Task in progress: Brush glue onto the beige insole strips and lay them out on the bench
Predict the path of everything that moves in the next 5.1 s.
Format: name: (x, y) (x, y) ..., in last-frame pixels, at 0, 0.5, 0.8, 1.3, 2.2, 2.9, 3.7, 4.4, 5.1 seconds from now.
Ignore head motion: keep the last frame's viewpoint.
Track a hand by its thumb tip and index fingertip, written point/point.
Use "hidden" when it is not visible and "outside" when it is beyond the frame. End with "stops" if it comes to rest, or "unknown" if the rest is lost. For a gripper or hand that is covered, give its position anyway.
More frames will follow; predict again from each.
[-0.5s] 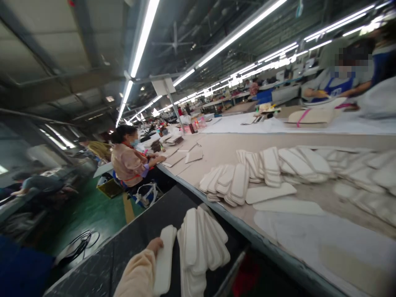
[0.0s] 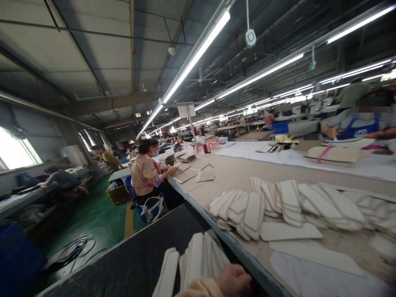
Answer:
left hand: (200, 242)/(205, 246) outside outside outside outside outside outside outside outside

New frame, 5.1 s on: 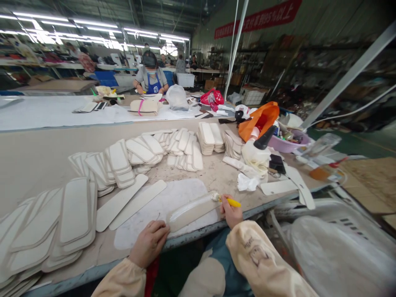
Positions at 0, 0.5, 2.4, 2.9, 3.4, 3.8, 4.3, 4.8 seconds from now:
yellow glue brush: (228, 200) (197, 221) hidden (274, 169) stops
white insole strip: (139, 204) (139, 204) (139, 204) (139, 204) (144, 198) (143, 198) (199, 269) (199, 229)
right hand: (222, 196)/(221, 201) (190, 218)/(189, 225) unknown

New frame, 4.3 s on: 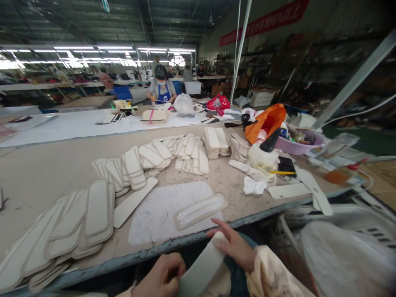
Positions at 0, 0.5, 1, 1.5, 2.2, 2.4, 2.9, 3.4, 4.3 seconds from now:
white insole strip: (203, 266) (203, 230) (200, 209) (198, 211) stops
left hand: (174, 281)/(178, 280) (181, 244)/(180, 248) (175, 219)/(174, 213) stops
right hand: (219, 244)/(213, 222) (226, 209)/(225, 206) (221, 194)/(221, 190) (220, 196)/(222, 191) (222, 197)/(223, 191) (222, 197)/(223, 191) (222, 198)/(224, 192) (222, 198)/(224, 193) (221, 197)/(222, 195)

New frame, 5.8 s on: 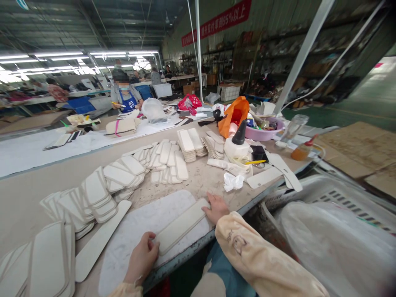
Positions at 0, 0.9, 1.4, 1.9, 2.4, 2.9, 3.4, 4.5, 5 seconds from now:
beige insole strip: (182, 227) (182, 235) (198, 251) (207, 257) (209, 258) (212, 256) (212, 262) (210, 263) (207, 267)
white insole strip: (181, 225) (181, 234) (198, 249) (206, 255) (208, 257) (211, 255) (211, 261) (209, 262) (206, 266)
left hand: (155, 242)/(155, 239) (178, 230)/(177, 237) (196, 248)/(200, 235) (207, 253)/(209, 245) (209, 259)/(219, 254) (218, 280)/(227, 276) (223, 284)/(224, 270) (223, 285)/(222, 273) (209, 274)/(215, 262)
right hand: (205, 207)/(207, 193) (192, 197)/(191, 184) (193, 204)/(191, 204) (201, 208)/(198, 207) (199, 207)/(198, 205) (201, 203)/(199, 203) (198, 207)/(197, 208) (195, 218)/(194, 212) (191, 222)/(190, 214)

